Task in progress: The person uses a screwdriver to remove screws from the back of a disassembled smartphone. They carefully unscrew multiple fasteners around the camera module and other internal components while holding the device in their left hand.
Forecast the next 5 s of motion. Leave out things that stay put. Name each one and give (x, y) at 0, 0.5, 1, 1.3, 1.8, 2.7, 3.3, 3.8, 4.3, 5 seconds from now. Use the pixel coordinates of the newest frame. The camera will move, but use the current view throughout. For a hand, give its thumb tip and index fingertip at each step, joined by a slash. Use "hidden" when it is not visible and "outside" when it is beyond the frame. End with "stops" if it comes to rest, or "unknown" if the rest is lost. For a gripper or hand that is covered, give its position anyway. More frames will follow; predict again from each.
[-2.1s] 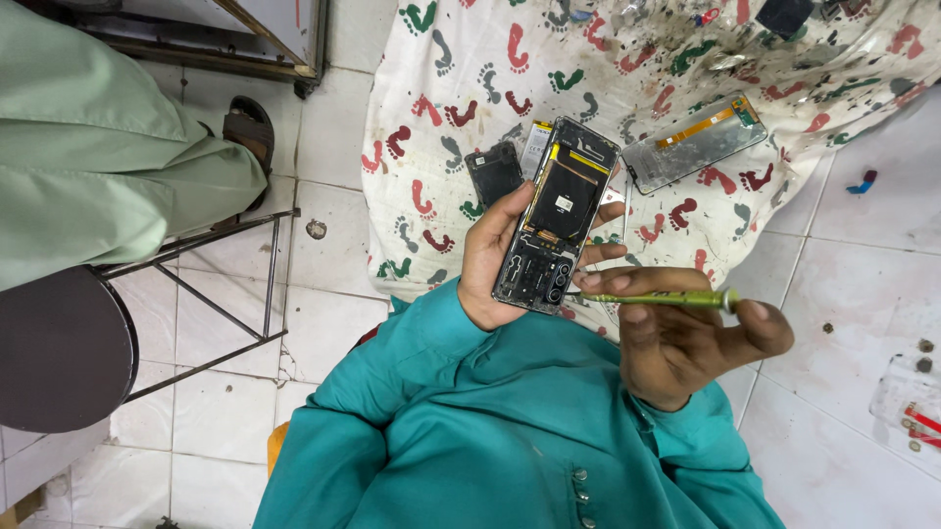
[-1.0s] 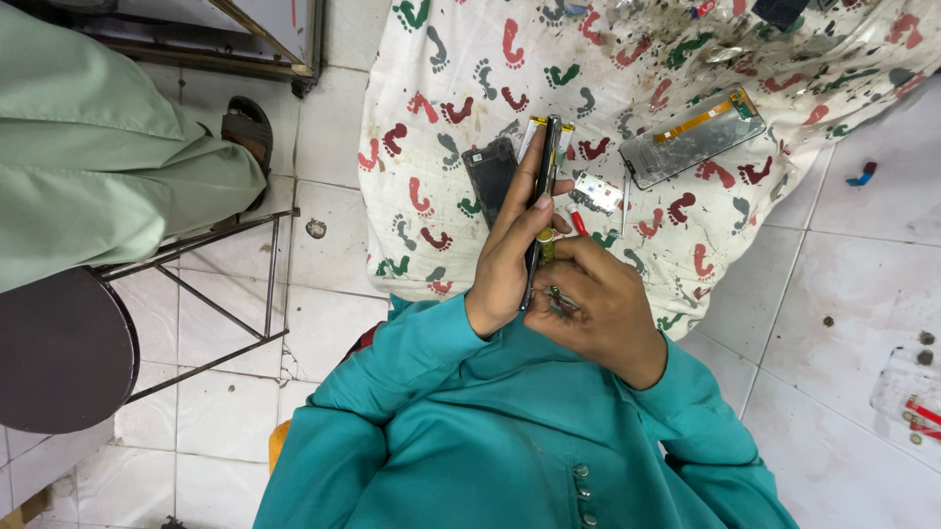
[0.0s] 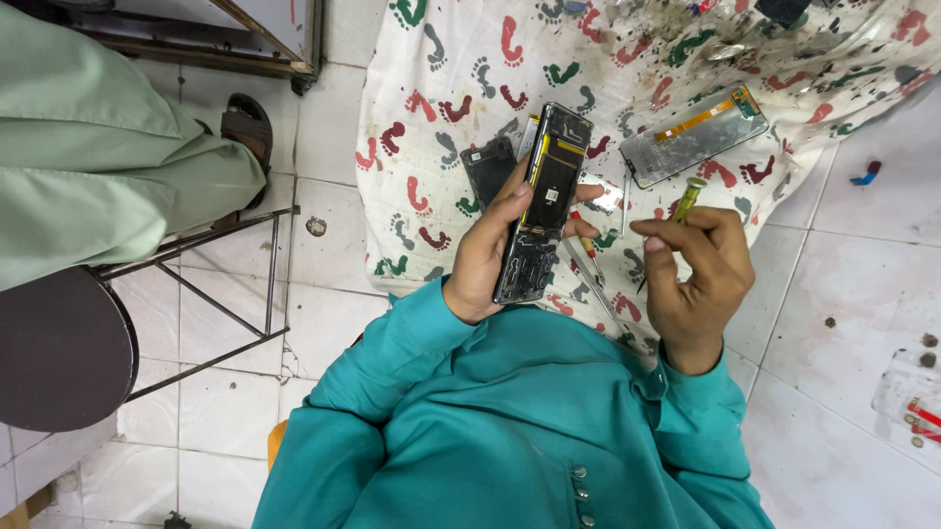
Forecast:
opened smartphone: (543, 204) (553, 223) (553, 223) (556, 224) (571, 242) (576, 253) stops
green precision screwdriver: (675, 223) (584, 267) (582, 268) (582, 267) (589, 262) (591, 264) (588, 265) (588, 265) (589, 268) (595, 254)
black motherboard cover plate: (526, 270) (523, 289) (524, 290) (526, 292) hidden hidden hidden hidden hidden hidden
left hand: (520, 188)/(562, 140) (523, 215)/(575, 153) (531, 218)/(573, 153) (535, 221)/(574, 156) (562, 246)/(596, 168) (572, 258)/(612, 176) (575, 257)/(615, 178) (575, 254)/(613, 183) (575, 255)/(617, 176) (572, 244)/(598, 183)
right hand: (655, 234)/(648, 220) (518, 328)/(553, 257) (522, 325)/(552, 261) (523, 324)/(549, 264) (524, 329)/(566, 266) (526, 333)/(566, 267) (525, 332)/(566, 274) (526, 333)/(569, 272) (525, 334)/(570, 290) (538, 333)/(579, 270)

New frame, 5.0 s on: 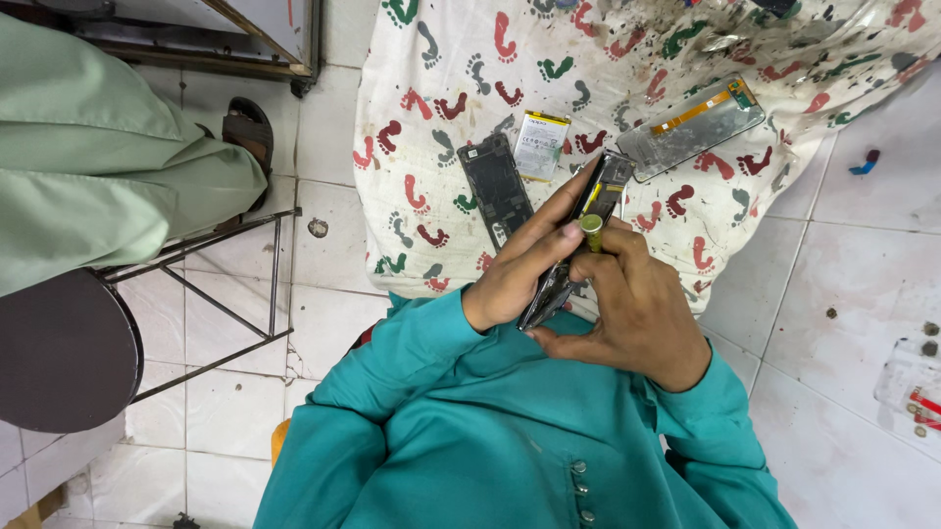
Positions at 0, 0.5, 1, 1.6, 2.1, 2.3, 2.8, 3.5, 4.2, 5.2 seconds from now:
opened smartphone: (575, 242) (586, 246) (552, 223) (562, 227) (560, 221) (558, 220) (549, 218) (551, 222) (554, 225) (546, 235)
green precision screwdriver: (594, 245) (608, 250) (730, 306) (647, 293) (608, 283) (612, 299) (651, 281) (642, 268) (690, 264) (607, 252)
small camera lens cover: hidden hidden (565, 296) (580, 303) (587, 293) (591, 288) (598, 278) (599, 271) (647, 276) hidden
black motherboard cover plate: hidden (555, 308) (525, 293) (541, 302) (549, 290) (551, 289) (549, 287) (562, 294) (573, 298) (557, 319)
left hand: (570, 236)/(595, 174) (549, 281)/(600, 177) (496, 254)/(589, 167) (531, 273)/(582, 159) (539, 265)/(569, 148) (536, 264)/(568, 148) (526, 264)/(557, 144) (534, 273)/(548, 149) (554, 266)/(578, 160) (520, 301)/(592, 178)
right hand: (538, 327)/(577, 263) (550, 345)/(590, 268) (694, 323)/(702, 291) (565, 340)/(597, 273) (577, 309)/(594, 281) (581, 304)/(595, 277) (614, 293)/(624, 273) (609, 275)/(619, 264) (657, 277)/(661, 281) (594, 260)/(595, 249)

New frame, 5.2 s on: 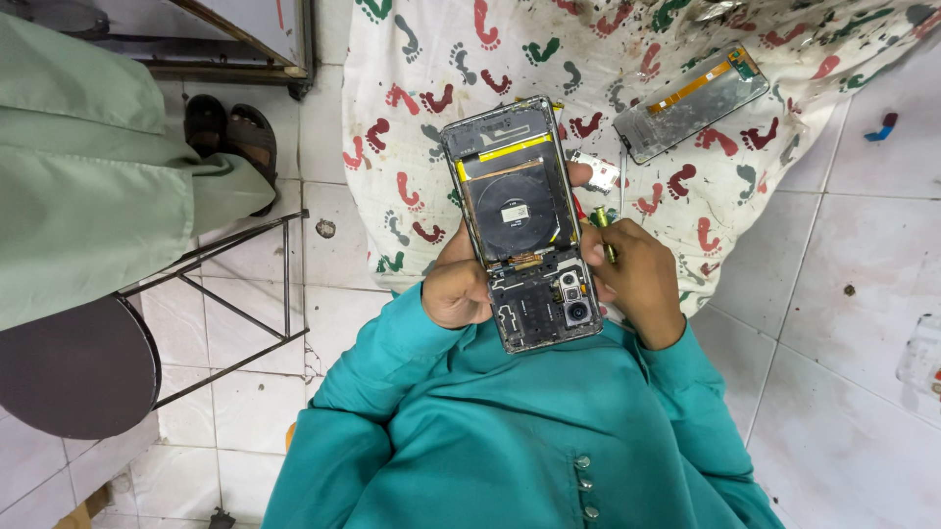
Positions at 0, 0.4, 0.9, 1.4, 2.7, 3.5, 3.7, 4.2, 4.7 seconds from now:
opened smartphone: (522, 226) (524, 225) (518, 233) (516, 237) (519, 214) (504, 197) stops
green precision screwdriver: (607, 240) (707, 258) (707, 377) (685, 375) (665, 343) (612, 340) (620, 339) (614, 344) (617, 314)
black motherboard cover plate: (537, 312) (542, 309) (548, 310) (552, 310) (540, 292) (517, 273) (517, 274) (518, 278) (522, 270)
left hand: (495, 295)/(571, 165) (507, 287)/(578, 173) (523, 303)/(577, 186) (525, 307)/(567, 184) (516, 278)/(564, 166) (486, 250)/(554, 155) (486, 246)/(540, 146) (494, 255)/(537, 149) (497, 241)/(538, 136)
right hand: (594, 249)/(595, 237) (702, 276)/(706, 238) (673, 346)/(759, 378) (630, 379)/(809, 450) (614, 329)/(739, 361) (585, 340)/(607, 311) (579, 340)/(667, 326) (581, 333)/(607, 323) (589, 314)/(676, 330)

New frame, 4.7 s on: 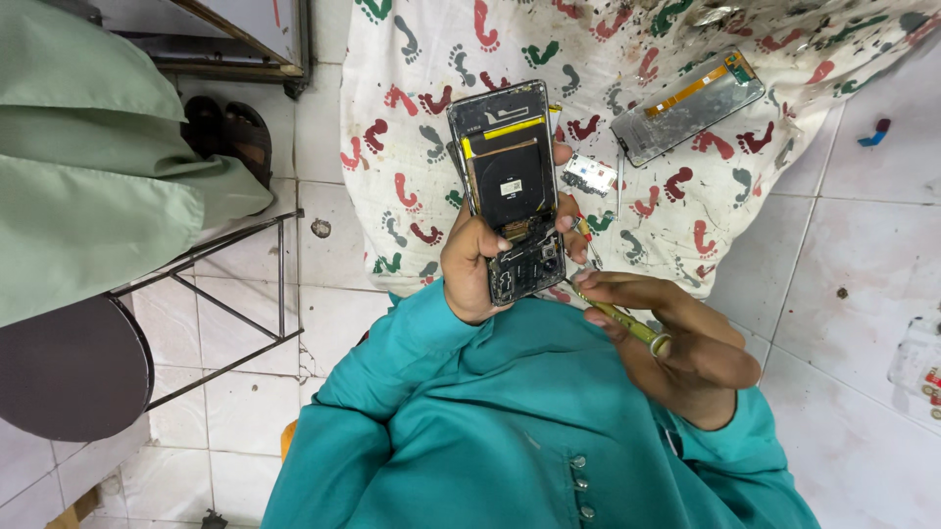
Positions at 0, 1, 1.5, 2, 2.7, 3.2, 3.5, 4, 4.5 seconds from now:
opened smartphone: (509, 195) (506, 196) (510, 185) (503, 168) (483, 181) (495, 188) (489, 187) (487, 188) (474, 184)
green precision screwdriver: (619, 316) (626, 318) (633, 302) (643, 281) (618, 240) (598, 240) (593, 227) (579, 238) (606, 251)
black motherboard cover plate: (523, 272) (523, 271) (530, 256) (529, 243) (523, 254) (531, 261) (529, 261) (525, 258) (514, 256)
left hand: (499, 243)/(540, 138) (494, 243)/(545, 148) (497, 229)/(558, 136) (496, 214)/(541, 117) (493, 252)/(526, 123) (501, 264)/(533, 131) (497, 252)/(531, 126) (494, 241)/(520, 133) (483, 239)/(509, 123)
right hand: (590, 316)/(678, 332) (596, 314)/(670, 321) (611, 304)/(609, 293) (622, 287)/(711, 297) (573, 263)/(579, 237) (560, 252)/(583, 245) (561, 265)/(584, 247) (566, 266)/(580, 250) (570, 260)/(572, 249)

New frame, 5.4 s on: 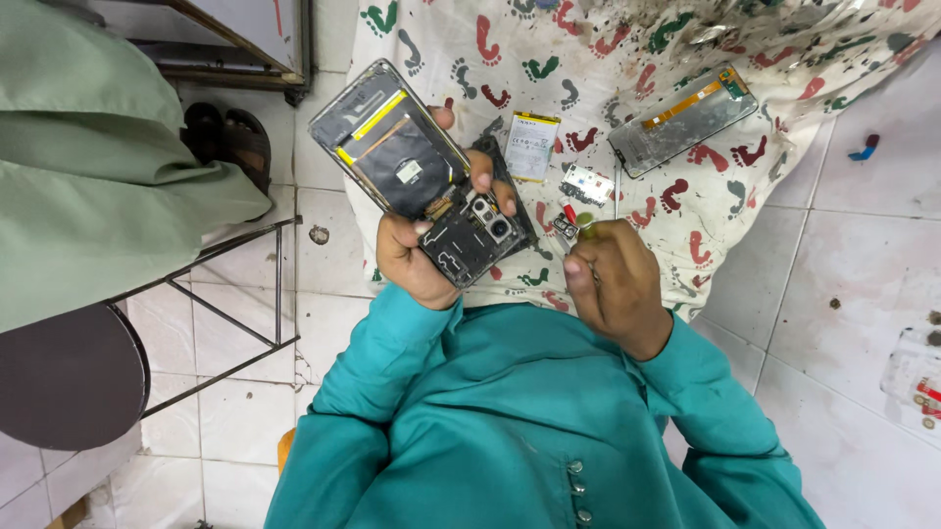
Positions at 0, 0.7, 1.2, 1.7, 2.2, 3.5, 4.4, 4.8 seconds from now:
opened smartphone: (422, 176) (451, 185) (458, 192) (458, 191) (467, 194) (472, 195) (489, 201) (499, 207)
green precision screwdriver: (588, 232) (676, 224) (642, 270) (619, 292) (612, 283) (604, 292) (585, 250) (576, 235)
black motherboard cover plate: (468, 245) (487, 258) (495, 265) (496, 264) (503, 265) (506, 266) (517, 273) (528, 275)
left hand: (421, 233)/(445, 119) (442, 244)/(484, 128) (455, 250)/(501, 136) (457, 248)/(502, 136) (462, 246)/(506, 147) (468, 244)/(513, 144) (489, 256)/(524, 152) (505, 266)/(526, 163)
right hand: (570, 256)/(577, 251) (624, 227)/(645, 224) (625, 265)/(718, 278) (606, 289)/(676, 306) (580, 287)/(608, 256) (576, 286)/(636, 282) (565, 285)/(566, 263) (564, 274)/(575, 258)

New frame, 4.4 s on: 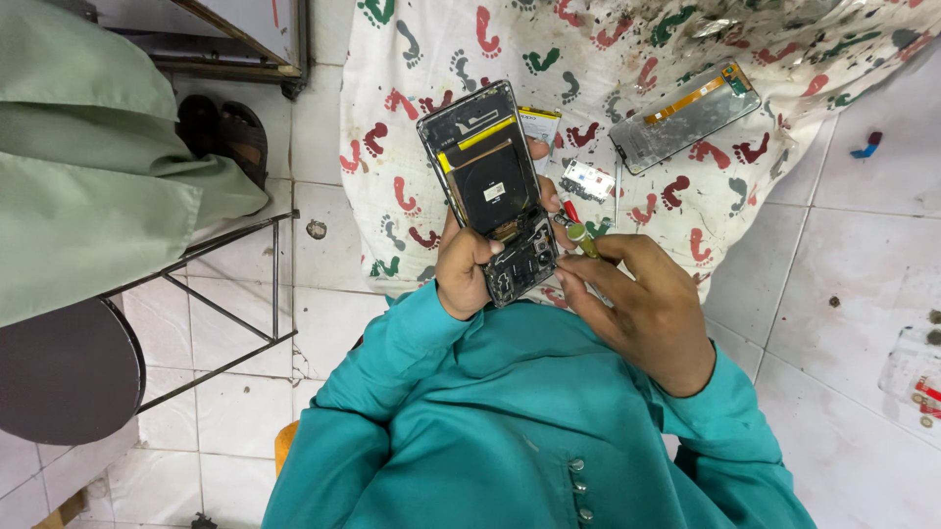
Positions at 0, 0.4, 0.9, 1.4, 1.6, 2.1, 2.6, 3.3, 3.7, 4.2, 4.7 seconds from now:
opened smartphone: (490, 195) (499, 202) (497, 199) (525, 206) (533, 211) (536, 213) (535, 213) (515, 197) (493, 178) (473, 176) (452, 162)
green precision screwdriver: (587, 245) (577, 230) (643, 218) (585, 207) (577, 201) (578, 206) (576, 210) (593, 269) (568, 333) (572, 351) (629, 209)
black motherboard cover plate: (518, 269) (529, 271) (519, 271) (529, 279) (531, 281) (533, 282) (532, 283) (532, 300) (520, 304) (525, 311) (595, 183)
left hand: (489, 252)/(525, 145) (505, 262)/(527, 157) (493, 248)/(542, 147) (508, 246)/(537, 177) (505, 261)/(550, 184) (513, 257)/(566, 178) (514, 251)/(546, 181) (500, 229)/(548, 148) (476, 203)/(523, 129) (469, 217)/(501, 122) (436, 204)/(484, 111)
right hand: (566, 281)/(567, 259) (565, 270)/(576, 253) (606, 243)/(610, 216) (561, 262)/(567, 231) (566, 267)/(572, 236) (570, 272)/(577, 248) (573, 274)/(579, 254) (574, 326)/(584, 301) (556, 341)/(567, 339) (551, 343)/(556, 348) (603, 217)/(621, 217)

